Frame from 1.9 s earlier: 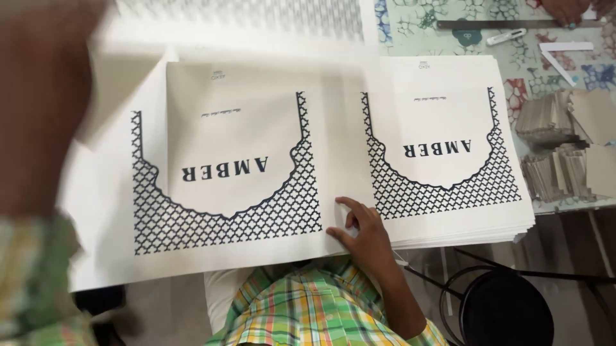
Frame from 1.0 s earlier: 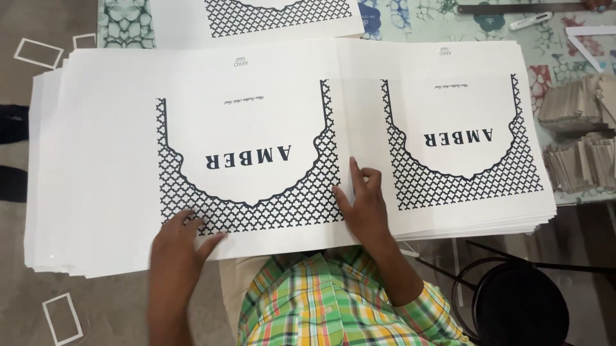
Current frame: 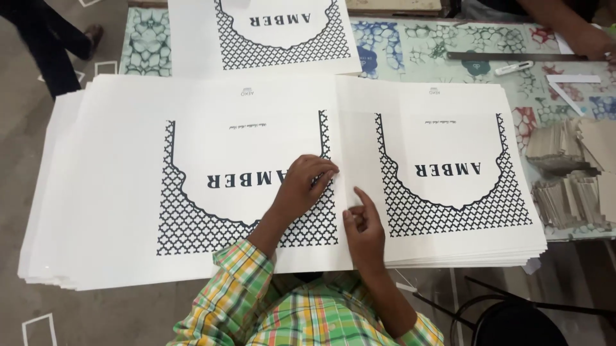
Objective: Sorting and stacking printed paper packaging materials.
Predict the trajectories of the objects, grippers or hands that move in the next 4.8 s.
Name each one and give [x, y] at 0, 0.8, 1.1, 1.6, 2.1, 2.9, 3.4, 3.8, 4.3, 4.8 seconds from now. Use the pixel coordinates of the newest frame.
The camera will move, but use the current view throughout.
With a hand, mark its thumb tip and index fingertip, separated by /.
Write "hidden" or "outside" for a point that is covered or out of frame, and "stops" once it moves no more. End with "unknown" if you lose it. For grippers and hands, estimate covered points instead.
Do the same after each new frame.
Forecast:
right hand: [344, 214]/[354, 191] [331, 236]/[332, 211] [327, 233]/[329, 211] [331, 233]/[334, 218] [339, 217]/[344, 196] [340, 211]/[337, 200] stops

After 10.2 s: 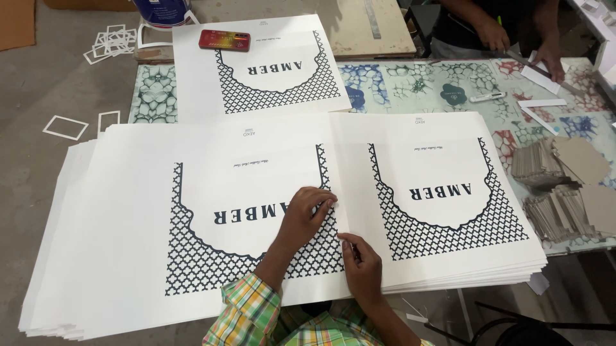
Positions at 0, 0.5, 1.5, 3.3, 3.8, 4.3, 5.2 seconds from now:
white AMBER printed sheet: hidden hidden hidden hidden hidden [450, 58] [456, 188]
left hand: [330, 202]/[333, 199] [330, 201]/[333, 198] [331, 201]/[334, 198] [313, 198]/[317, 197] [328, 182]/[330, 183] [335, 165]/[337, 157] [330, 168]/[331, 145]
right hand: [345, 243]/[341, 235] [345, 243]/[340, 234] [345, 243]/[341, 235] [358, 128]/[373, 98] unknown

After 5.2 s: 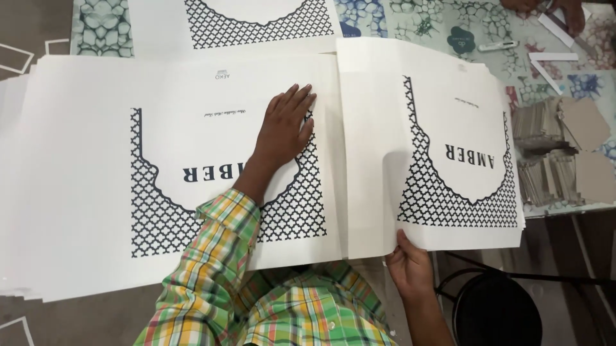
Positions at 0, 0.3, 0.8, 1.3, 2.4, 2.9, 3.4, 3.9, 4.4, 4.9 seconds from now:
white AMBER printed sheet: [438, 152] [421, 158] [417, 157] [416, 155] [410, 149] [408, 147] [409, 147] [411, 151] [413, 159] [412, 157]
left hand: [310, 122]/[313, 95] [309, 118]/[309, 88] [314, 120]/[316, 95] [315, 121]/[316, 95] [317, 123]/[317, 94] [317, 124]/[316, 95] [317, 121]/[316, 91] [320, 122]/[316, 90] [321, 108]/[313, 78] [320, 108]/[313, 78]
right hand: [403, 231]/[398, 222] [394, 237]/[390, 231] [391, 238]/[387, 234] [394, 239]/[383, 236] [379, 242]/[376, 251] [336, 257]/[342, 245] [334, 255]/[332, 241] [332, 259]/[330, 231] [329, 263]/[326, 234] [327, 263]/[325, 234]

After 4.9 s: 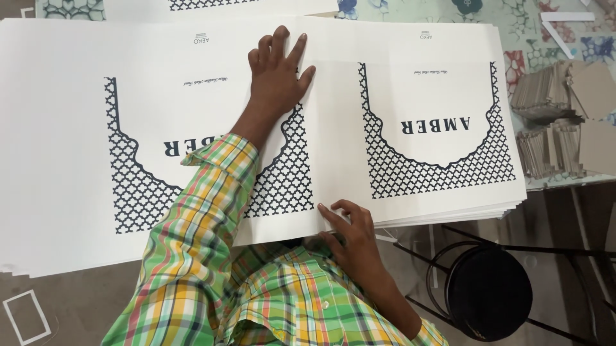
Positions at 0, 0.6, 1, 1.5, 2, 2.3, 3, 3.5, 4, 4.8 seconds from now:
white AMBER printed sheet: [223, 8] [223, 8] [223, 8] [223, 8] [223, 8] [223, 8] [223, 8] [223, 8] outside outside
left hand: [312, 72]/[302, 37] [311, 72]/[302, 37] [310, 72]/[300, 37] [306, 66]/[295, 30] [309, 92]/[286, 44] [318, 185]/[293, 131] [317, 212]/[284, 159] [280, 172]/[278, 169] [228, 12]/outside outside
right hand: [322, 237]/[320, 208] [321, 235]/[319, 207] [320, 236]/[318, 208] [319, 237]/[316, 209] [320, 231]/[315, 211] [316, 231]/[317, 209] [284, 98]/[299, 56] [287, 175]/[307, 134] [285, 186]/[310, 142] [285, 177]/[309, 134]

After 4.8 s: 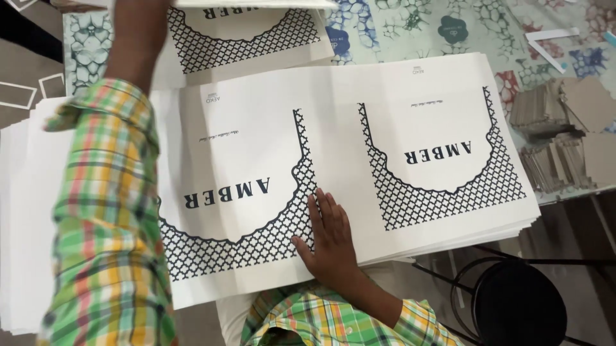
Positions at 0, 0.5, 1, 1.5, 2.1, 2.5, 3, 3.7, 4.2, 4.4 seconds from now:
white AMBER printed sheet: [226, 4] [124, 72] [196, 220] [194, 220] [193, 217] [200, 212] stops
white AMBER printed sheet: hidden hidden hidden hidden hidden hidden outside [501, 122] [438, 174] [428, 178]
left hand: [167, 20]/[184, 16] [57, 169]/[88, 146] [179, 338]/[175, 305] [210, 314]/[190, 287] [323, 150]/[320, 138] [328, 134]/[323, 124] [323, 132]/[319, 122] [324, 143]/[316, 119] [314, 151]/[307, 130] [309, 146]/[305, 127]
right hand: [294, 239]/[313, 197] [301, 245]/[319, 206] [331, 239]/[340, 206] [329, 233]/[335, 207] [336, 226]/[342, 199] [322, 19]/outside outside [455, 201]/[454, 193] [409, 259]/[402, 246] [402, 264]/[397, 253]

